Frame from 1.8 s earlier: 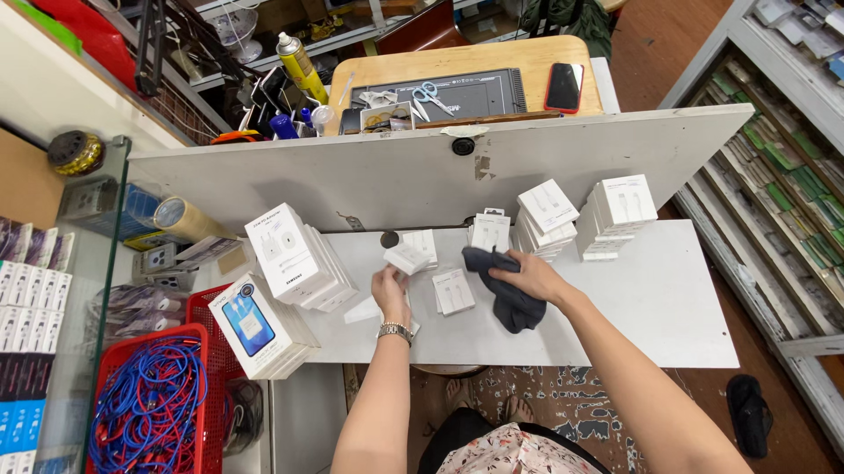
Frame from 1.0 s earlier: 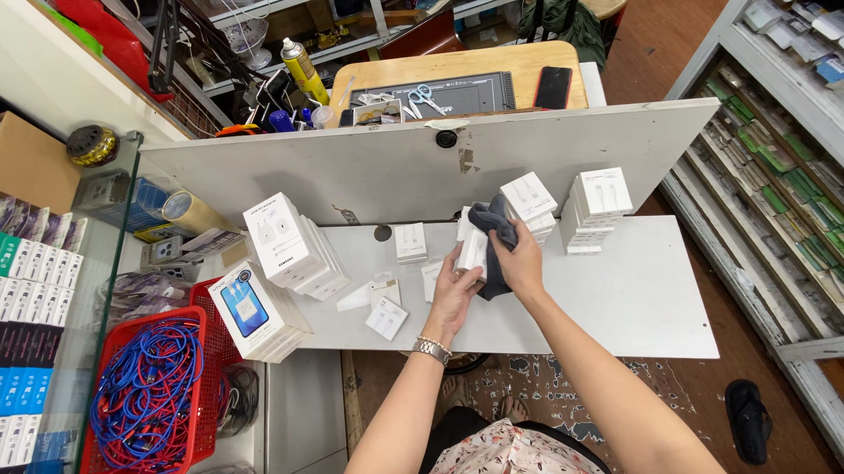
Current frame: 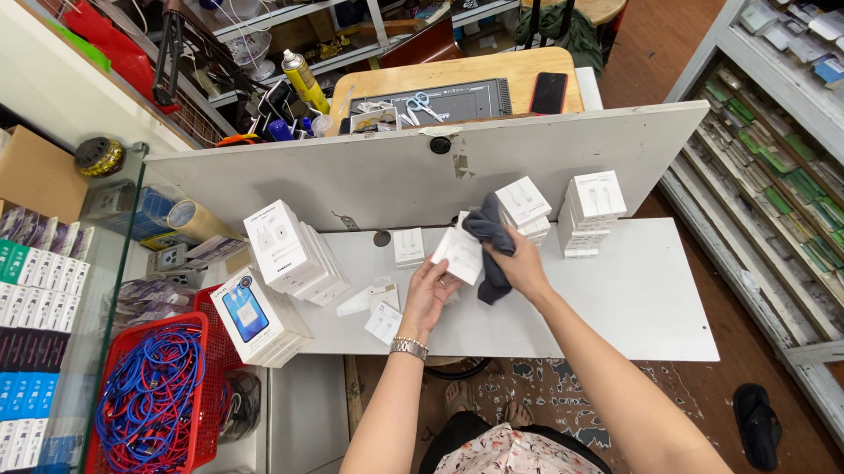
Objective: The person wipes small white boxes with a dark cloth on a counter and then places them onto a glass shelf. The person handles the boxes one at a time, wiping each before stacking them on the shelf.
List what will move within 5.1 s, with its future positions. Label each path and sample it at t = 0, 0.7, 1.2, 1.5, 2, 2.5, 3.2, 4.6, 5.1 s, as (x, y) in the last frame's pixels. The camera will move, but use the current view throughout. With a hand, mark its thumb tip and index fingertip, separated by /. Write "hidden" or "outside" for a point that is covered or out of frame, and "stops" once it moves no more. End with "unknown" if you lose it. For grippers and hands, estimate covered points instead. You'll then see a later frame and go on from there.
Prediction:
dark grey cloth: (492, 246) (514, 284) (513, 289) (510, 292) (485, 266) (489, 276) (528, 274) (548, 296) (548, 296)
small white cable box: (459, 255) (438, 278) (436, 279) (436, 279) (436, 279) (436, 279) (436, 279) hidden hidden
small white cable box: (407, 245) (407, 245) (407, 245) (405, 239) (408, 224) (461, 250) (499, 269) (446, 273) (440, 282)
left hand: (442, 260)/(447, 250) (428, 272)/(421, 268) (412, 255)/(389, 251) (428, 250)/(383, 234) (413, 243)/(394, 215) (481, 275)/(439, 210) (512, 288)/(488, 247) (429, 272)/(413, 258) (438, 279)/(436, 282)
right hand: (483, 245)/(488, 234) (498, 283)/(507, 270) (492, 281)/(502, 272) (484, 280)/(495, 271) (466, 237)/(471, 238) (485, 244)/(482, 244) (520, 250)/(524, 249) (456, 278)/(460, 269) (452, 289)/(453, 288)

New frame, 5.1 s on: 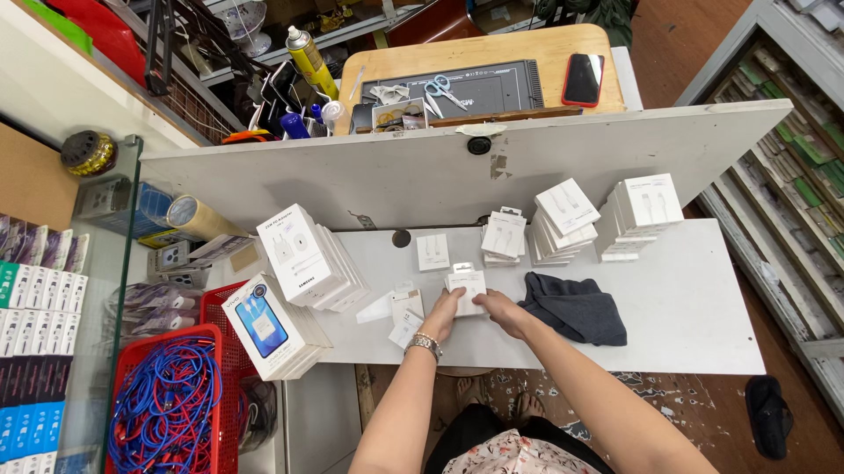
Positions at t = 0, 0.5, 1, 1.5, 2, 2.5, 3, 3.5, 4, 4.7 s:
dark grey cloth: (575, 309) (575, 309) (575, 309) (575, 309) (575, 309) (575, 309) (575, 309) (547, 303) (558, 282) (614, 286)
small white cable box: (466, 291) (469, 288) (471, 271) (473, 287) (467, 284) (471, 284) (479, 290) stops
small white cable box: (433, 252) (433, 252) (433, 252) (433, 252) (433, 252) (426, 234) (488, 248) (527, 264) hidden hidden
left hand: (462, 287)/(457, 288) (461, 284)/(464, 287) (463, 295)/(443, 261) (463, 293)/(461, 284) (433, 254)/(414, 252) (445, 248)/(409, 233) (475, 270)/(477, 222) (520, 270)/(513, 250) (548, 282)/(556, 281) (605, 316)/(601, 292)
right hand: (477, 298)/(477, 295) (476, 292)/(481, 287) (477, 303)/(487, 261) (481, 286)/(484, 276) (475, 272)/(493, 269) (481, 272)/(492, 271) (492, 248)/(493, 249) (568, 313)/(574, 283) (567, 302)/(588, 275) (633, 290)/(644, 275)

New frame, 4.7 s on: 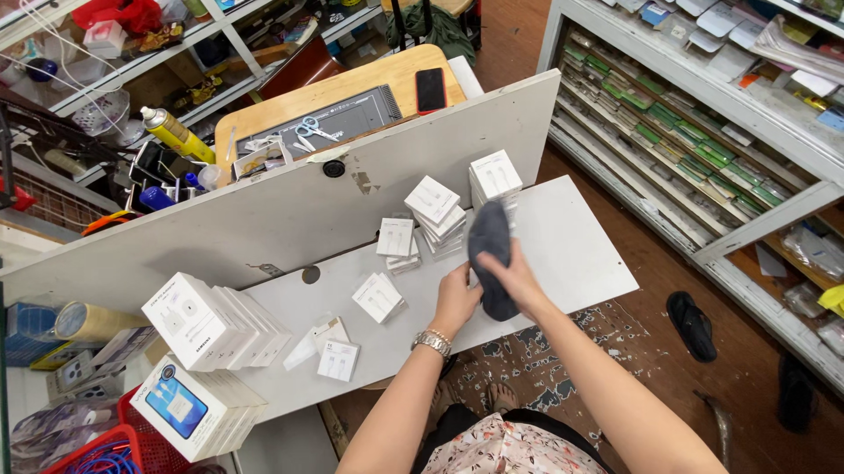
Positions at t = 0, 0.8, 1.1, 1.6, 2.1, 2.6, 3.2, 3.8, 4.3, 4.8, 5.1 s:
dark grey cloth: (492, 255) (477, 257) (489, 267) (496, 277) (496, 277) (496, 277) (496, 277) (496, 277) (485, 288) (431, 300) (457, 288)
small white cable box: hidden hidden (443, 281) (377, 291) (383, 302) (361, 285) (348, 263) (338, 262) stops
small white cable box: (394, 237) (394, 237) (394, 237) (394, 237) (394, 237) (394, 237) (394, 237) (394, 234) (393, 242) (403, 271) (409, 292)
left hand: (483, 282)/(476, 264) (472, 288)/(467, 276) (434, 284)/(431, 266) (364, 293)/(353, 294) (365, 297)/(376, 300) (344, 278)/(363, 276) (328, 252)/(339, 258) (382, 239)/(368, 234) (392, 258)/(380, 258) (410, 284)/(414, 292) (410, 297)/(403, 279)
right hand: (490, 252)/(500, 237) (474, 256)/(488, 239) (482, 262)/(505, 244) (388, 293)/(389, 276) (388, 293)/(402, 291) (364, 280)/(381, 276) (350, 261)/(375, 264) (417, 265)/(431, 275) (476, 290)/(480, 262) (421, 288)/(424, 265) (451, 266)/(453, 257)

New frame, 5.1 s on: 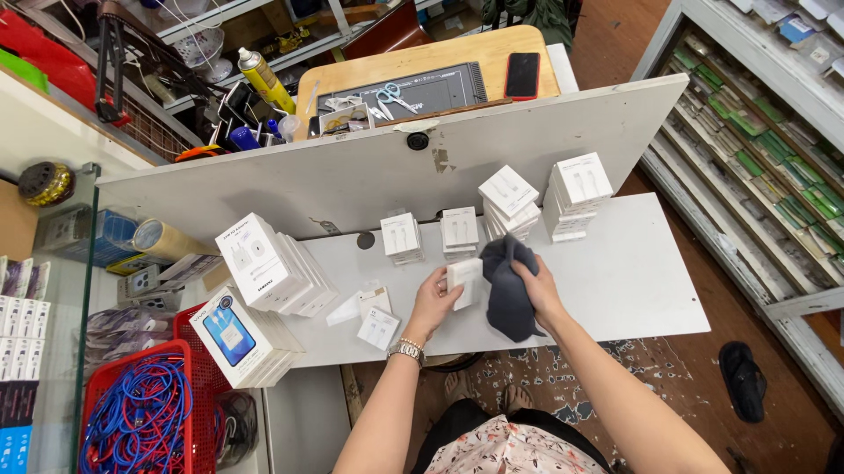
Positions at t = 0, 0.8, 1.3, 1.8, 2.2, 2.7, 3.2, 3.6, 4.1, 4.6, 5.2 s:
dark grey cloth: (509, 287) (522, 300) (539, 291) (515, 295) (534, 299) (542, 248) (549, 291) (536, 292) (545, 291) (539, 282) (557, 281)
small white cable box: (464, 282) (442, 247) (454, 222) stops
small white cable box: (508, 191) (508, 191) (508, 191) (502, 193) (517, 194) (521, 249) (527, 275) (505, 267) (531, 295) (514, 280) (450, 284)
left hand: (463, 286)/(459, 267) (435, 246)/(427, 238) (447, 220)/(437, 207) (482, 202)/(517, 166) (502, 214)/(538, 173) (531, 274)/(523, 220) (536, 305)/(525, 251) (521, 263)/(499, 259) (527, 272)/(534, 276) (492, 265)/(503, 264) (446, 263)/(430, 260)
right hand: (510, 265)/(512, 255) (500, 283)/(504, 259) (459, 245)/(472, 229) (504, 288)/(507, 258) (538, 297)/(539, 272) (545, 237)/(557, 212) (541, 260)/(542, 251) (544, 261)/(539, 250) (545, 264)/(553, 255) (538, 272)/(545, 249) (555, 251)/(566, 241)

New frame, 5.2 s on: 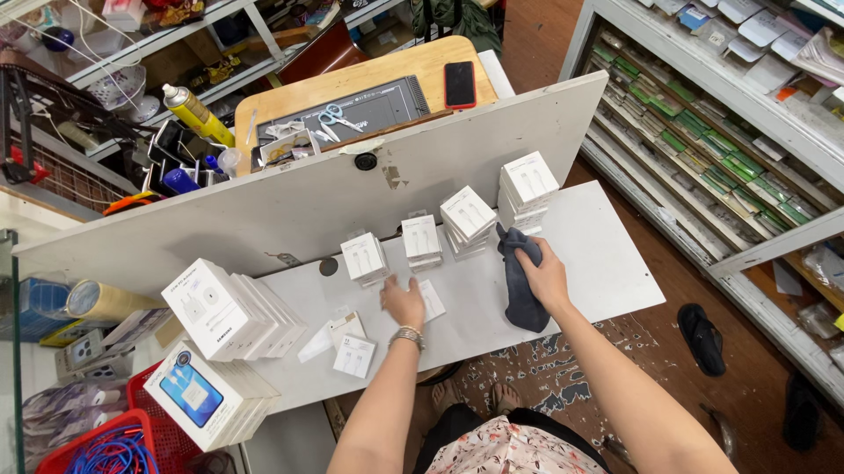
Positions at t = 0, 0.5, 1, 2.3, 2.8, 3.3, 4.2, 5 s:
dark grey cloth: (522, 279) (507, 265) (521, 258) (528, 260) (516, 263) (511, 277) stops
small white cable box: (467, 212) (464, 211) (482, 224) (513, 251) (474, 251) (422, 287) (415, 305) (415, 305)
left hand: (414, 277)/(397, 276) (461, 221)/(435, 206) (470, 229)/(464, 220) (504, 266)/(500, 243) (457, 244)/(457, 240) (417, 282)/(404, 276) (405, 261)/(401, 256) (467, 220)/(462, 215)
right hand: (516, 250)/(525, 239) (496, 235)/(496, 212) (516, 227)/(521, 211) (530, 229)/(532, 215) (512, 245)/(521, 225) (440, 286)/(438, 273) (437, 250)/(439, 256) (490, 220)/(492, 207)

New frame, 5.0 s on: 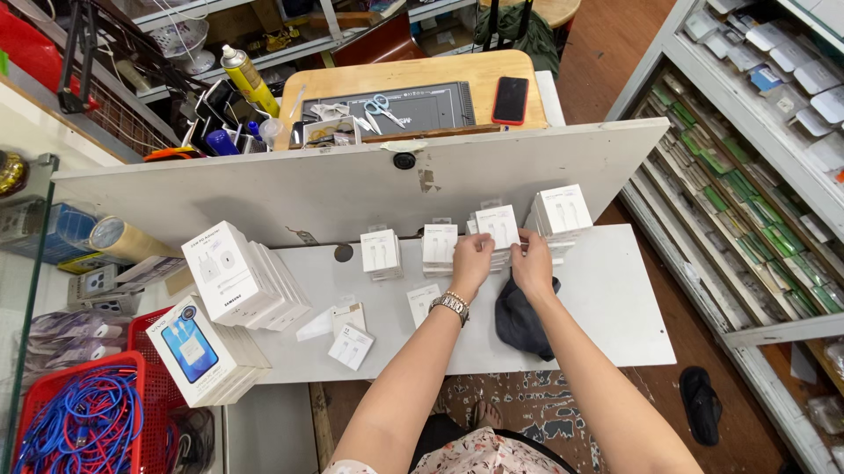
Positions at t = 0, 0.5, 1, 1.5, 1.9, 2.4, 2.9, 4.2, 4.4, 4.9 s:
dark grey cloth: (522, 316) (527, 309) (483, 307) (467, 308) (468, 311) (463, 299) (459, 289) (526, 315) stops
small white cable box: (497, 226) (474, 262) (459, 279) (441, 300) (442, 301) (440, 293) (434, 290) (424, 302) (421, 304) (418, 295)
left hand: (490, 240)/(486, 234) (466, 271)/(453, 252) (469, 312)/(469, 285) (446, 310)/(446, 284) (445, 306)/(446, 282) (442, 299)/(444, 277) (440, 294)/(443, 273) (418, 308)/(406, 300) (417, 310)/(400, 299) (479, 253)/(478, 236)
right hand: (513, 245)/(518, 232) (515, 323)/(526, 292) (464, 295)/(481, 260) (456, 280)/(464, 263) (452, 275)/(456, 259) (449, 263)/(458, 254) (449, 266)/(455, 248) (447, 307)/(443, 296) (445, 305)/(443, 295) (503, 247)/(510, 238)

